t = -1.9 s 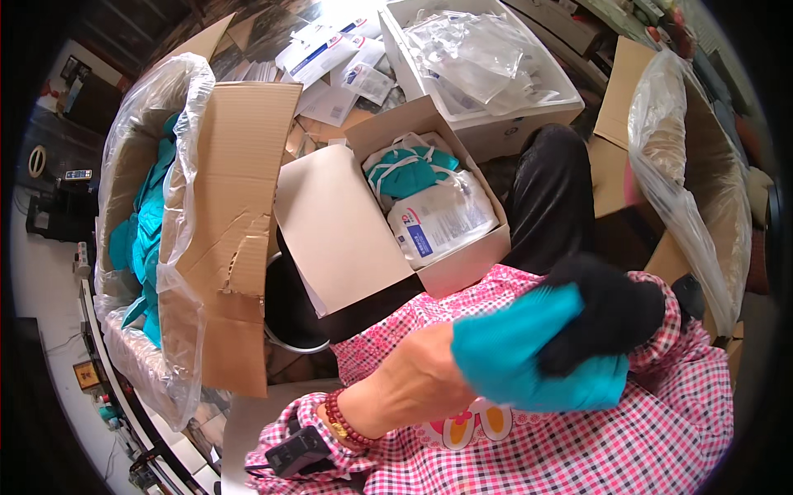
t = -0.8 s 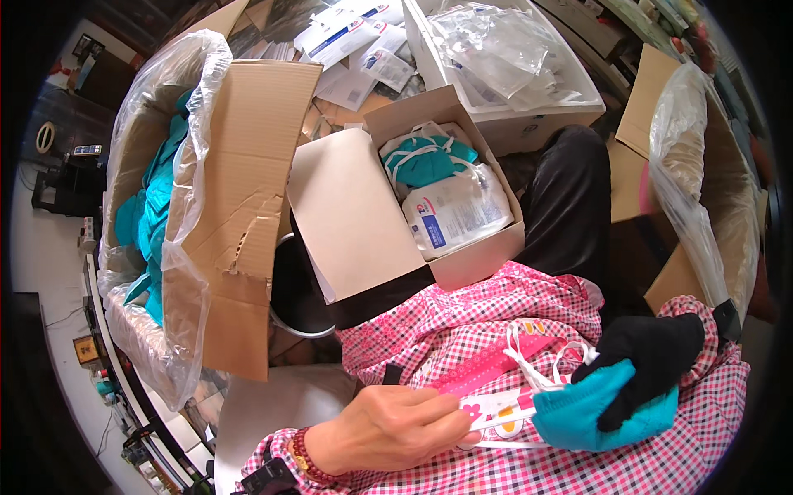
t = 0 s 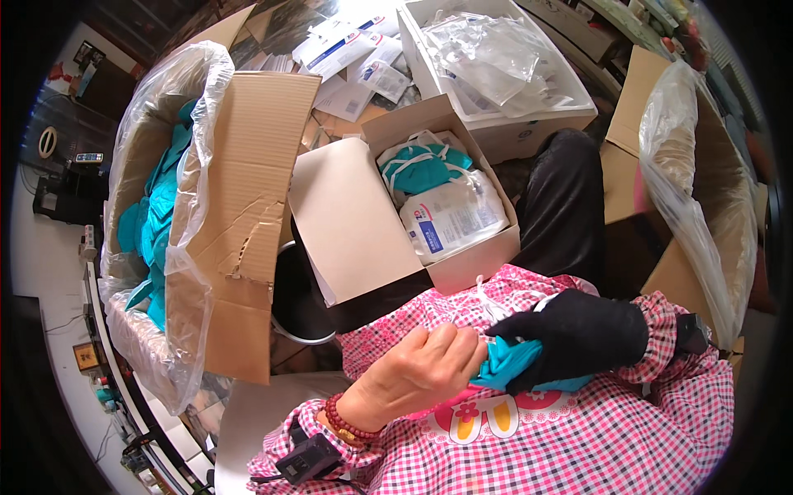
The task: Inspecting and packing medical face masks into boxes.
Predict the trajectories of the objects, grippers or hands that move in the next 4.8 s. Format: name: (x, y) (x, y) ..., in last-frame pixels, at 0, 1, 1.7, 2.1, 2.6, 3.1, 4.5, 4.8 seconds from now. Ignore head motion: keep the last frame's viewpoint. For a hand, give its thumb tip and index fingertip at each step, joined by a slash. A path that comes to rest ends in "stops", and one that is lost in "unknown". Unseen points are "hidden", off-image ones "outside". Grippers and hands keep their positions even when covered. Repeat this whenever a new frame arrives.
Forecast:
stack of teal face masks: (520, 364) (508, 353) (515, 407) (521, 423) (522, 409) (502, 382) (487, 343) (490, 344)
left hand: (461, 347)/(455, 346) (471, 341)/(489, 321) (500, 398)/(480, 406) (461, 429)/(444, 430) (452, 426)/(440, 424) (491, 353)/(496, 363) (475, 337)/(474, 317) (477, 336)/(474, 319)
right hand: (520, 388)/(501, 338) (503, 364)/(505, 337) (526, 418)/(521, 391) (540, 425)/(529, 407) (538, 416)/(529, 394) (514, 393)/(510, 370) (498, 340)/(499, 328) (500, 339)/(501, 326)

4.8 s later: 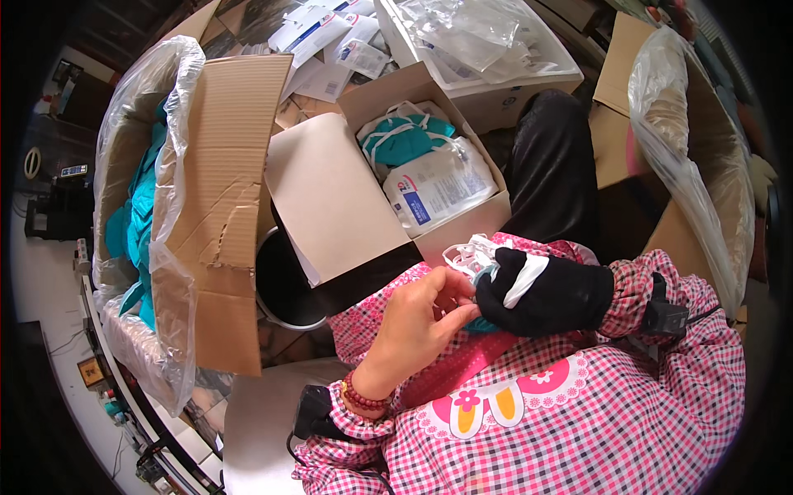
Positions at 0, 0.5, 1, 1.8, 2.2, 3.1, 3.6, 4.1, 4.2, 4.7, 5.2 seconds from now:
stack of teal face masks: (484, 317) (486, 318) (489, 320) (533, 212) (486, 200) (425, 223) (463, 234) (460, 277) (465, 279) (474, 284) (466, 285)
left hand: (470, 309)/(466, 291) (476, 300)/(478, 286) (473, 300)/(472, 316) (296, 313)/(309, 314) (289, 277)/(261, 277) (402, 244)/(401, 220) (409, 265)/(385, 249) (428, 235)/(423, 236) (432, 238)/(427, 238) (451, 231)/(441, 236) (445, 228)/(436, 239)
right hand: (495, 311)/(494, 297) (494, 307)/(490, 292) (510, 314)/(512, 302) (531, 212)/(519, 167) (492, 180)/(473, 174) (510, 197)/(511, 160) (478, 239)/(479, 213) (473, 258)/(467, 228) (477, 243)/(458, 205) (479, 245)/(466, 233) (499, 285)/(504, 281)

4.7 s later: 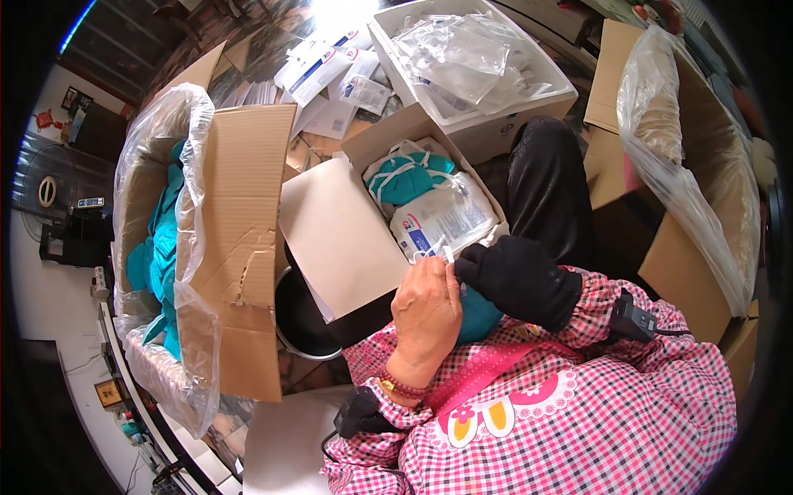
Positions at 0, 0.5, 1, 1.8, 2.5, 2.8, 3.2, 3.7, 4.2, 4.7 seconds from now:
stack of teal face masks: (475, 314) (467, 316) (404, 288) (445, 329) (377, 331) (404, 351) (401, 332) (443, 344) (454, 360) (412, 343)
bunch of white elastic straps: hidden (479, 265) (469, 278) (450, 300) (486, 270) (428, 277) (434, 293) (467, 271) (502, 298) (547, 281)
left hand: (451, 267)/(443, 271) (446, 264)/(439, 274) (365, 246)/(371, 253) (433, 277)/(421, 278) (318, 263)/(354, 289) (345, 278)/(395, 305) (353, 268)/(400, 278) (426, 319)/(429, 312) (427, 336)/(435, 331) (380, 329)/(390, 321)
right hand: (478, 278)/(466, 267) (497, 314)/(502, 310) (538, 309)/(533, 312) (458, 303)/(448, 289) (484, 278)/(461, 264) (419, 311)/(419, 293) (438, 313)/(436, 282) (463, 308)/(449, 297) (512, 340)/(490, 334) (544, 297)/(550, 296)

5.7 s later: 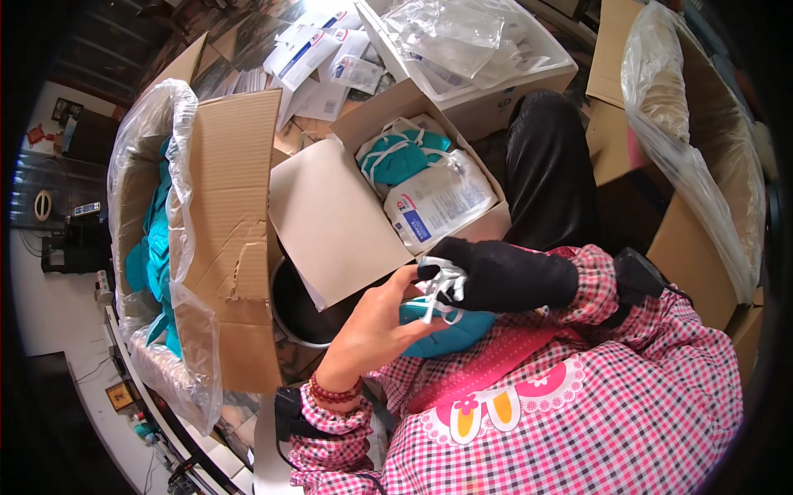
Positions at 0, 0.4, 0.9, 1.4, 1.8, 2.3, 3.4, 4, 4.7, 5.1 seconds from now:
stack of teal face masks: (444, 330) (445, 324) (435, 315) (437, 318) (442, 319) (444, 338) (447, 335) (459, 333) (465, 327) (402, 335)
bunch of white elastic straps: (442, 285) (453, 265) (471, 274) (500, 306) (504, 278) (467, 303) (482, 288) (468, 281) (505, 271) (534, 262)
left hand: (439, 323)/(426, 283) (421, 311)/(423, 280) (425, 269)/(417, 279) (422, 270)/(422, 277) (416, 275)/(419, 284) (420, 306)/(428, 300) (441, 277)/(441, 286) (439, 285)/(443, 286) (430, 275)/(432, 286) (357, 276)/(384, 300)
right hand: (445, 298)/(427, 269) (455, 287)/(430, 278) (479, 302)/(471, 300) (519, 374)/(499, 368) (512, 287)/(499, 270) (478, 328)/(459, 316) (478, 298)/(473, 286) (462, 290)/(451, 266) (497, 275)/(499, 295) (520, 268)/(510, 271)

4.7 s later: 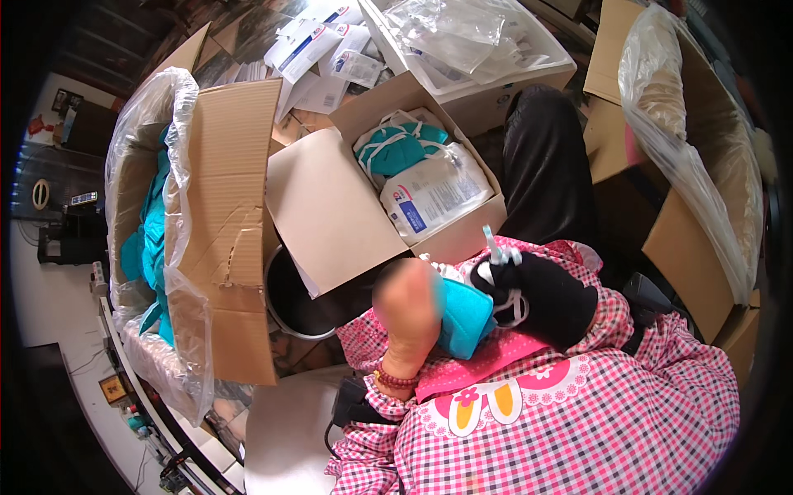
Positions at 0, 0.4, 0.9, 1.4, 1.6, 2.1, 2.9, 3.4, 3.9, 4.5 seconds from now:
stack of teal face masks: (460, 317) (396, 323) (420, 334) (399, 319) (283, 300) (223, 313) hidden hidden hidden hidden
bunch of white elastic straps: (501, 260) (531, 251) (423, 287) (444, 362) (469, 434) (499, 225) (729, 108) hidden hidden hidden
left hand: (425, 263)/(426, 276) (351, 262)/(377, 288) (389, 267)/(383, 293) (373, 250)/(381, 279) (234, 253)/(266, 274) (177, 252)/(200, 267) (164, 167)/(154, 164) (406, 193)/(396, 171) (433, 166)/(390, 137) (424, 162)/(375, 133)
right hand: (493, 264)/(495, 284) (516, 256)/(506, 260) (410, 310)/(408, 305) (457, 370)/(440, 355) (466, 414)/(458, 413) (486, 267)/(474, 246) (748, 158)/(750, 156) (713, 123)/(714, 126) (618, 97)/(618, 77) (459, 223)/(454, 194)

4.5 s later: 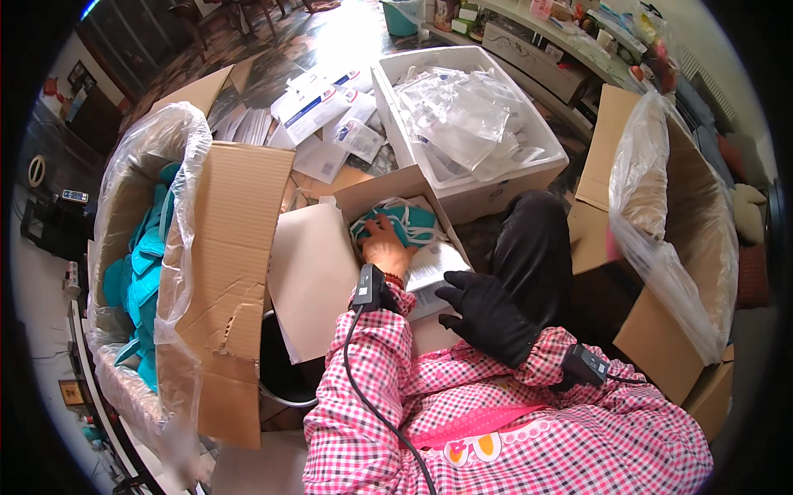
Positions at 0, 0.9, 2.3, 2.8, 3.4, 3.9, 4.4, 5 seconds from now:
small bunch of teal masks with white straps: (398, 224) (348, 200) (404, 242) stops
mask in a white printed wrapper: (434, 272) (410, 250) (443, 344) (447, 355) (445, 352) (445, 352) (445, 352) (442, 343)
mask in a white printed wrapper: hidden (401, 298) (401, 298) (429, 274) (429, 274) (428, 323) (437, 355) (447, 325)
left hand: (416, 250)/(374, 215) (356, 212)/(341, 208) (409, 282)/(404, 296) (389, 277)/(377, 259) (401, 297)/(393, 282) (411, 322)/(420, 314) (394, 293)/(391, 295) (439, 344)/(442, 321)
right hand: (448, 317)/(447, 291) (425, 297)/(421, 279) (452, 375)/(459, 367) (462, 362)/(461, 348) (462, 341)/(459, 328) (436, 327)/(435, 309) (455, 375)/(459, 368) (488, 326)/(471, 313)

